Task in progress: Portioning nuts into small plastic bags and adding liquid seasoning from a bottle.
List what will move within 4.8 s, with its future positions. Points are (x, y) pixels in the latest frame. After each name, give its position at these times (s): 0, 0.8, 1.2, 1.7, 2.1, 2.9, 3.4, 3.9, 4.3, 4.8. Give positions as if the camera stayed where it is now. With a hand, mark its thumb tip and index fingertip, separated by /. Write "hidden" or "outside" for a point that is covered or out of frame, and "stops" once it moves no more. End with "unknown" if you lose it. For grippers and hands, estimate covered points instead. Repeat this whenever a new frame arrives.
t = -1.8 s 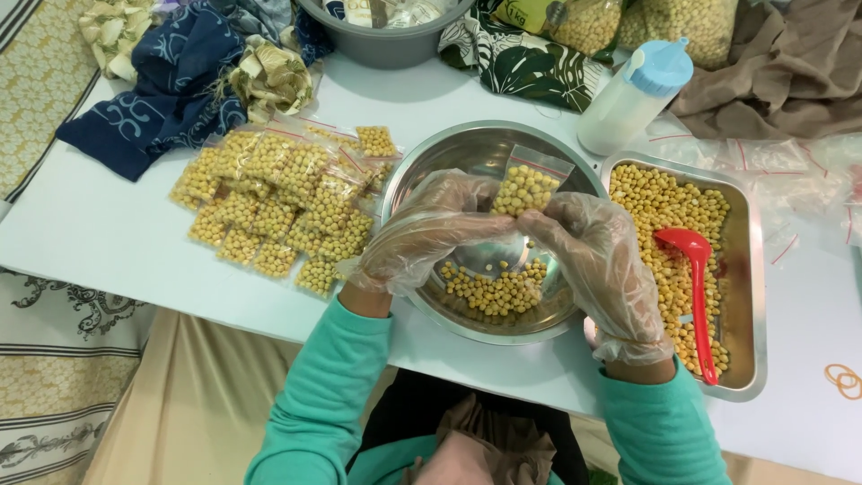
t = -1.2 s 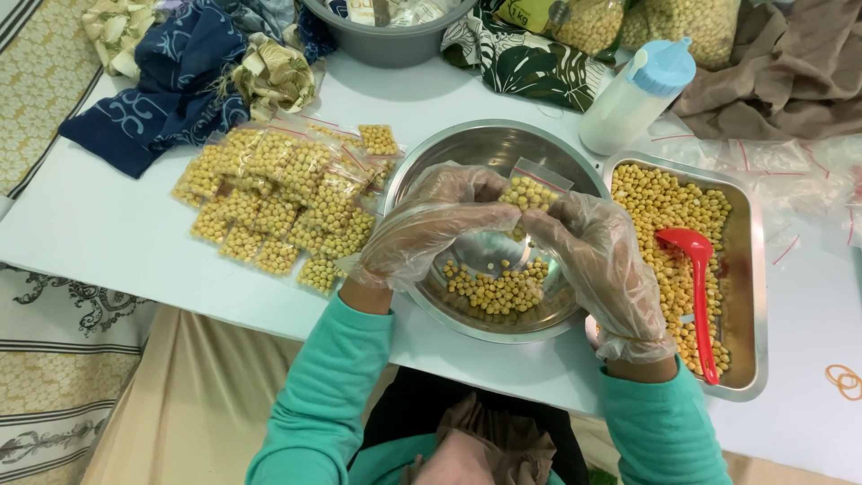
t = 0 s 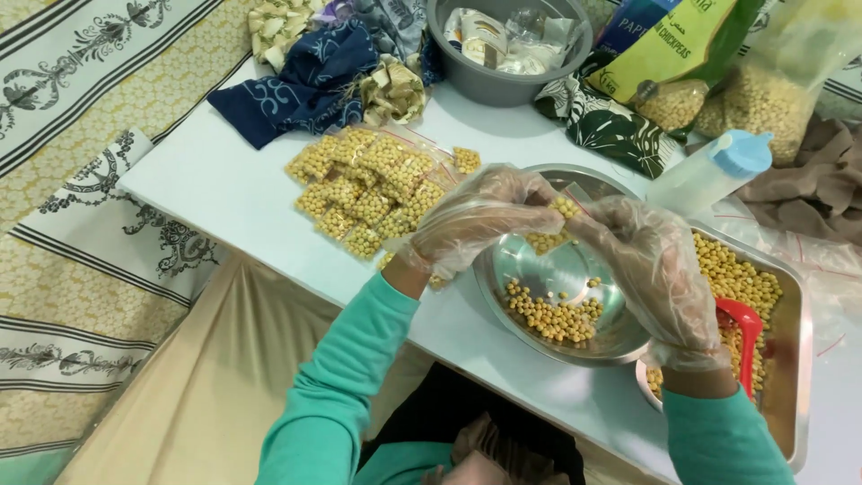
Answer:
small zip bag filled with chickpeas: (554, 224) (450, 165) (468, 171) stops
small clear zip bag with red seal: hidden hidden hidden hidden hidden hidden (839, 326) outside (847, 308) (704, 287)
left hand: (566, 216)/(570, 220) (449, 173)/(445, 169) (438, 163)/(435, 168) (617, 235)/(600, 242) (842, 326)/(817, 315) (839, 319)/(833, 316) (814, 310)/(808, 318) (854, 342)/outside (821, 343)/outside (705, 336)/(721, 264)
right hand: (571, 219)/(574, 235) (450, 174)/(460, 177) (481, 191)/(483, 176) (643, 276)/(643, 265) outside (835, 333)/(858, 331) (859, 324)/(839, 326) outside (857, 306)/outside (721, 275)/(717, 285)

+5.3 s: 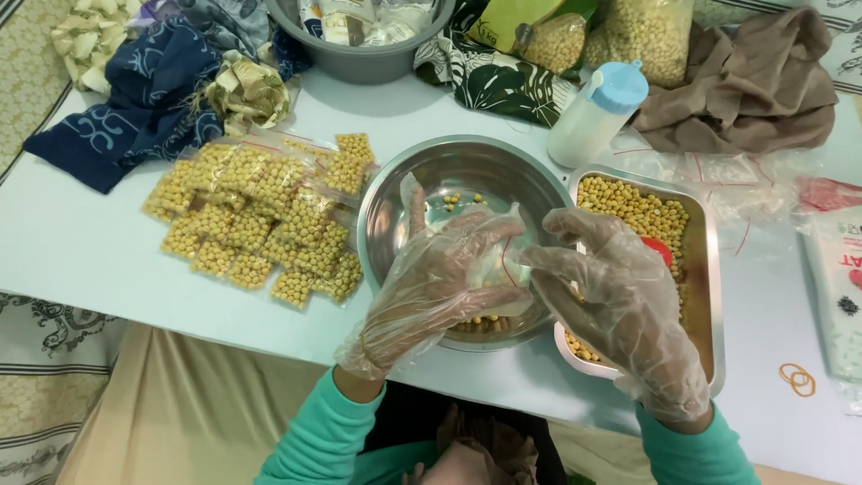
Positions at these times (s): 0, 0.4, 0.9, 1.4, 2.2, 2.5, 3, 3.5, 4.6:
small clear zip bag with red seal: (504, 265) (481, 269) (426, 233) (421, 229) (461, 257) (462, 261) (469, 265) (473, 264) (410, 250)
left hand: (533, 290)/(519, 229) (505, 290)/(503, 244) (451, 252)/(434, 202) (445, 243)/(427, 199) (493, 286)/(472, 220) (483, 284)/(470, 225) (477, 297)/(474, 249) (469, 283)/(470, 271) (429, 263)/(417, 215)
right hand: (534, 267)/(526, 255) (509, 267)/(499, 257) (500, 195)/(459, 171) (500, 239)/(498, 226) (492, 317)/(492, 274) (483, 308)/(482, 278) (497, 274)/(486, 272) (474, 249)/(462, 261) (455, 306)/(422, 286)

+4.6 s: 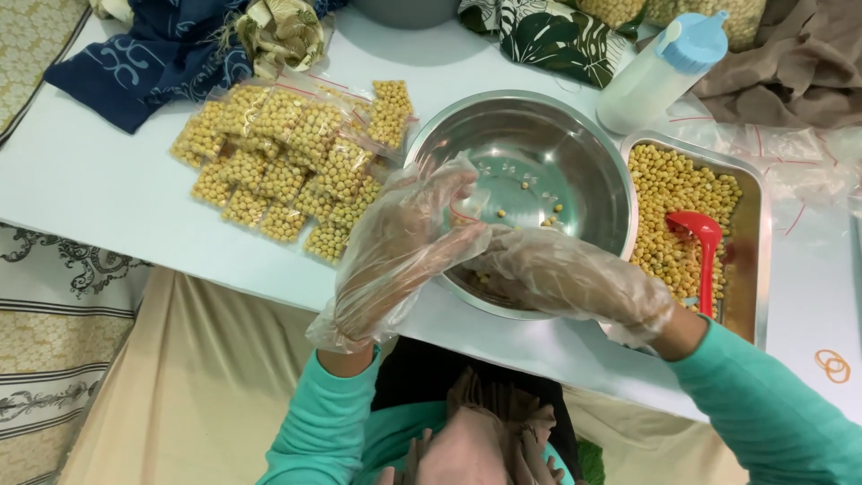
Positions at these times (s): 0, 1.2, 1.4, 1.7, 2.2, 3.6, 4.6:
small clear zip bag with red seal: (465, 212) (494, 226) (495, 224) (503, 231) (526, 241) (516, 242) (511, 242)
left hand: (487, 226)/(473, 174) (514, 238)/(508, 188) (512, 241)/(507, 191) (513, 251)/(514, 204) (522, 252)/(519, 204) (511, 262)/(515, 227) (517, 262)/(525, 216)
right hand: (495, 273)/(460, 251) (532, 295)/(523, 284) (549, 292)/(532, 293) (551, 283)/(525, 283) (538, 228)/(528, 231) (522, 243)/(507, 224) (540, 285)/(537, 285)

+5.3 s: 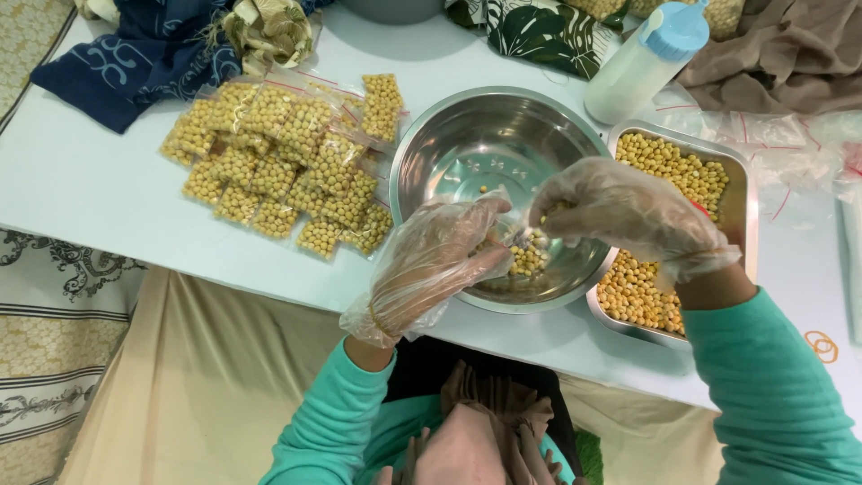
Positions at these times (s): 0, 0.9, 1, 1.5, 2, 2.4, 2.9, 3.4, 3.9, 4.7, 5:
small clear zip bag with red seal: (500, 232) (497, 232) (495, 230) (494, 233) (498, 232) (495, 233) (498, 225) (514, 215) (538, 220) (546, 223) (536, 232)
left hand: (505, 249)/(509, 204) (507, 248)/(501, 202) (506, 246)/(500, 202) (506, 247)/(503, 204) (504, 248)/(499, 207) (504, 247)/(504, 193) (506, 249)/(501, 208) (568, 240)/(566, 190) (585, 255)/(567, 217) (597, 232)/(585, 218) (564, 204)/(552, 192)
right hand: (540, 229)/(522, 229) (516, 226)/(500, 207) (507, 256)/(495, 225) (519, 257)/(523, 246) (525, 215)/(511, 215) (521, 206)/(500, 210) (506, 218)/(505, 208) (531, 200)/(524, 180) (547, 189)/(540, 189) (555, 188)/(541, 194) (549, 193)/(543, 200)

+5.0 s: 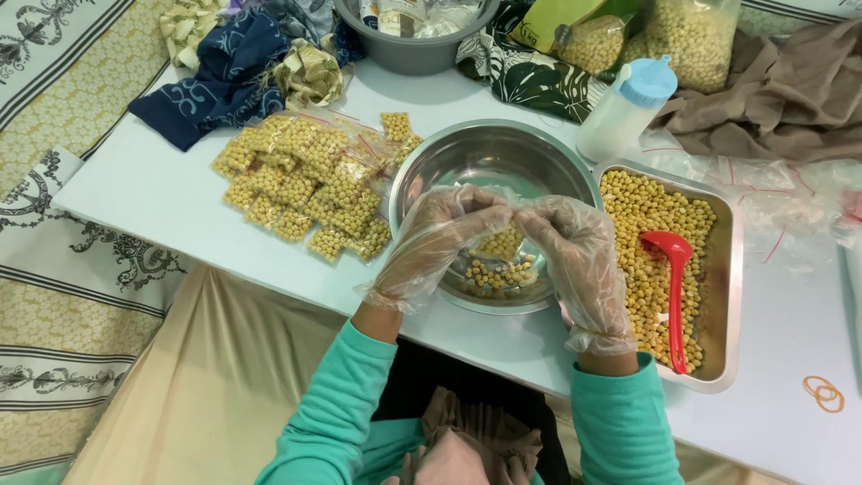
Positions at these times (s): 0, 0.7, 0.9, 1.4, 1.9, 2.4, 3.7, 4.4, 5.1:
small clear zip bag with red seal: (501, 237) (501, 234) (507, 229) (508, 226) (507, 227) (508, 237) (498, 226) (451, 193) (369, 146)
left hand: (519, 210)/(517, 204) (506, 212)/(501, 216) (507, 208)/(503, 213) (506, 201)/(504, 208) (507, 204)/(505, 215) (509, 205)/(507, 214) (498, 192)/(490, 205) (398, 195)/(405, 199) (332, 157)/(330, 158)
right hand: (512, 203)/(511, 211) (518, 204)/(515, 209) (524, 202)/(521, 203) (529, 203)/(524, 207) (524, 206)/(519, 214) (522, 212)/(520, 220) (484, 248)/(499, 248) (456, 207)/(463, 207) (369, 136)/(362, 128)

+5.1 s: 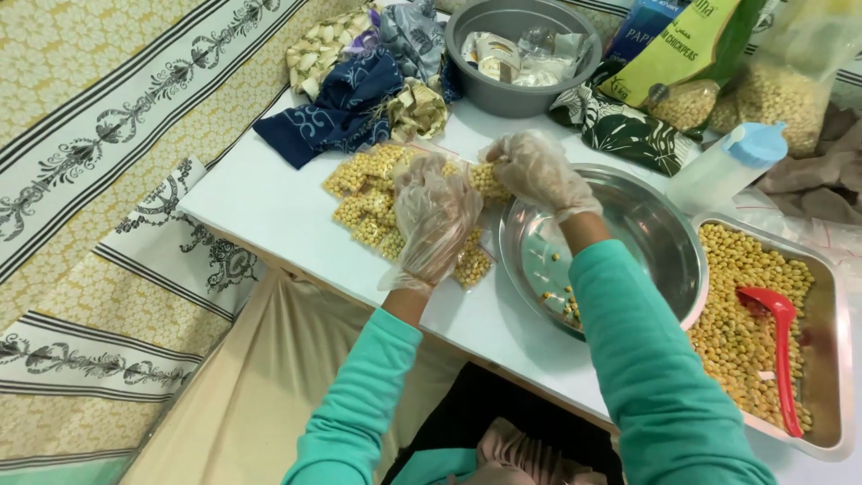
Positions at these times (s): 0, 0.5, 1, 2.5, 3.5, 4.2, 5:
red plastic spoon: (783, 339) (783, 339) (783, 339) (856, 380) (831, 322) (842, 304) outside
left hand: (475, 188)/(466, 188) (486, 187)/(470, 190) (659, 239)/(645, 206) (857, 329)/(821, 297) (740, 238)/(742, 230) (658, 247)/(667, 240) (814, 339)/(811, 317)
right hand: (495, 170)/(485, 162) (540, 189)/(534, 177) (828, 315)/(793, 306) (822, 404)/(828, 377) outside/(855, 323) (827, 347)/(835, 326) outside

